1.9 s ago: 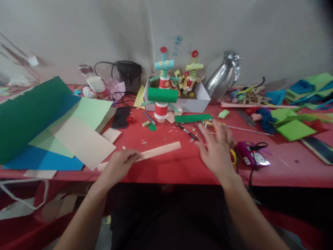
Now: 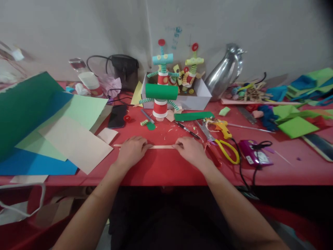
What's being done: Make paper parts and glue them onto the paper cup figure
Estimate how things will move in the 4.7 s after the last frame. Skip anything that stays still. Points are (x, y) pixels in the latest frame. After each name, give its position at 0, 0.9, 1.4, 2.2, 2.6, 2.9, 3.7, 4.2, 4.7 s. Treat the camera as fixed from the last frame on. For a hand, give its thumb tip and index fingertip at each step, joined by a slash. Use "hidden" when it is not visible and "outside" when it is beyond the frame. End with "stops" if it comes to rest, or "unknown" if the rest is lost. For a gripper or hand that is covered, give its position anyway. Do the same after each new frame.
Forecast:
left hand: (150, 144)/(145, 147) (146, 145)/(142, 147) (140, 145)/(132, 146) (134, 145)/(137, 143) (138, 149)/(142, 145) (143, 149)/(146, 144) (137, 155)/(149, 151) (126, 154)/(139, 149) (133, 153)/(136, 148)
right hand: (175, 145)/(177, 148) (176, 146)/(178, 148) (177, 147)/(179, 148) (178, 147)/(174, 149) (176, 152)/(173, 152) (177, 152)/(176, 153) (182, 161)/(174, 155) (189, 162)/(177, 158) (183, 154)/(180, 154)

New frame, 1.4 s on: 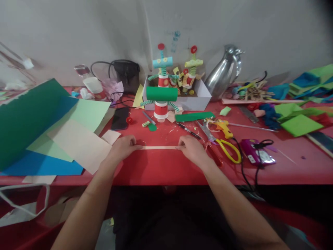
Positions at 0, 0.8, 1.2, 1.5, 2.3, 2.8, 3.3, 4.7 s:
narrow peach paper strip: (155, 147) (153, 147) (156, 151) (157, 151) (159, 152) (159, 153) (159, 152) (141, 131)
left hand: (142, 145)/(135, 147) (136, 145)/(139, 144) (140, 149)/(144, 146) (145, 149)/(148, 145) (139, 155)/(151, 151) (129, 155)/(141, 150) (135, 153)/(138, 149) (128, 120)/(127, 121)
right hand: (178, 147)/(181, 148) (179, 147)/(176, 149) (177, 152)/(174, 152) (178, 152)/(177, 153) (184, 161)/(175, 156) (190, 162)/(178, 158) (184, 154)/(181, 154) (156, 144)/(158, 147)

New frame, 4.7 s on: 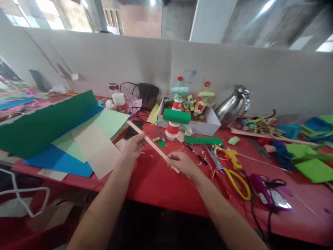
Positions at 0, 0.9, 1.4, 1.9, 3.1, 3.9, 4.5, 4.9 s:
narrow peach paper strip: (153, 144) (153, 145) (159, 146) (159, 150) (163, 150) stops
peach paper sheet: (97, 148) (97, 148) (97, 148) (97, 148) (158, 188) (167, 178) stops
left hand: (144, 133)/(143, 134) (148, 137)/(147, 139) (140, 136)/(135, 134) (90, 159)/(78, 152) (132, 199)/(143, 192) (139, 169)/(137, 167) stops
right hand: (166, 160)/(168, 163) (170, 155)/(171, 159) (179, 153)/(179, 157) (177, 154)/(175, 153) (198, 208)/(186, 202) (198, 183)/(198, 186) (198, 182)/(199, 183) (197, 181)/(196, 178)

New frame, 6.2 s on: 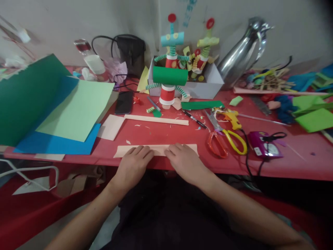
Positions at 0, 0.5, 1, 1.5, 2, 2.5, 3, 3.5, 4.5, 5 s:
peach paper sheet: (158, 151) (156, 149) (156, 148) (156, 148) (158, 147) (152, 149) (158, 145) (156, 144) (146, 134) (145, 152)
left hand: (145, 158)/(153, 154) (132, 146)/(130, 148) (132, 145)/(130, 148) (130, 145)/(128, 147) (158, 159)/(160, 146) (129, 154)/(126, 139) (173, 156)/(175, 142) (170, 152)/(173, 141) (154, 140)/(153, 142) (159, 148)/(159, 143)
right hand: (172, 158)/(167, 155) (181, 145)/(183, 148) (180, 145)/(183, 147) (179, 144)/(184, 141) (180, 153)/(174, 145) unknown

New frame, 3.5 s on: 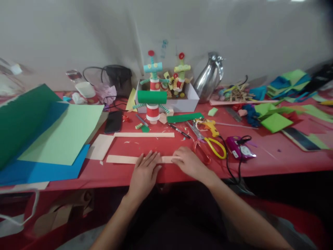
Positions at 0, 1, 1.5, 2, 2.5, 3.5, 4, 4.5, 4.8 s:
peach paper sheet: (146, 160) (135, 152) (134, 169) (145, 168) (148, 162) (145, 164) stops
yellow hot glue gun: (210, 126) (210, 126) (210, 126) (210, 126) (210, 126) (208, 112) (208, 144) (194, 151) (187, 154)
left hand: (160, 167)/(162, 155) (142, 156)/(142, 158) (146, 164)/(146, 158) (143, 158)/(146, 151) (158, 156)/(160, 151) (152, 157)/(155, 149) (154, 158)/(157, 149) (156, 158)/(158, 151) (157, 158)/(158, 151)
right hand: (173, 159)/(174, 161) (167, 157)/(166, 163) (183, 141)/(180, 141) (175, 145)/(177, 141) (173, 141)/(174, 137) (207, 112)/(205, 116) (199, 149)/(198, 156) (193, 156)/(191, 158) (187, 158)/(185, 156)

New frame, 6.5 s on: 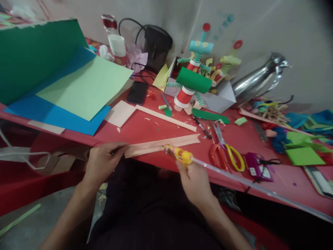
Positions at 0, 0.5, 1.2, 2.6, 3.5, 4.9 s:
peach paper sheet: (161, 145) (163, 147) (164, 141) (158, 135) (159, 142) (159, 144)
yellow hot glue gun: (181, 154) (156, 162) (178, 158) (233, 130) (237, 135) (237, 135)
left hand: (126, 146)/(128, 145) (126, 148)/(131, 148) (127, 147)/(132, 148) (117, 133)/(121, 134) (119, 133)/(123, 134) (131, 141)/(132, 138)
right hand: (179, 161)/(178, 161) (153, 169)/(153, 166) (175, 163)/(173, 163) (232, 130)/(231, 135) (194, 144)/(184, 142) (185, 151)/(185, 151)

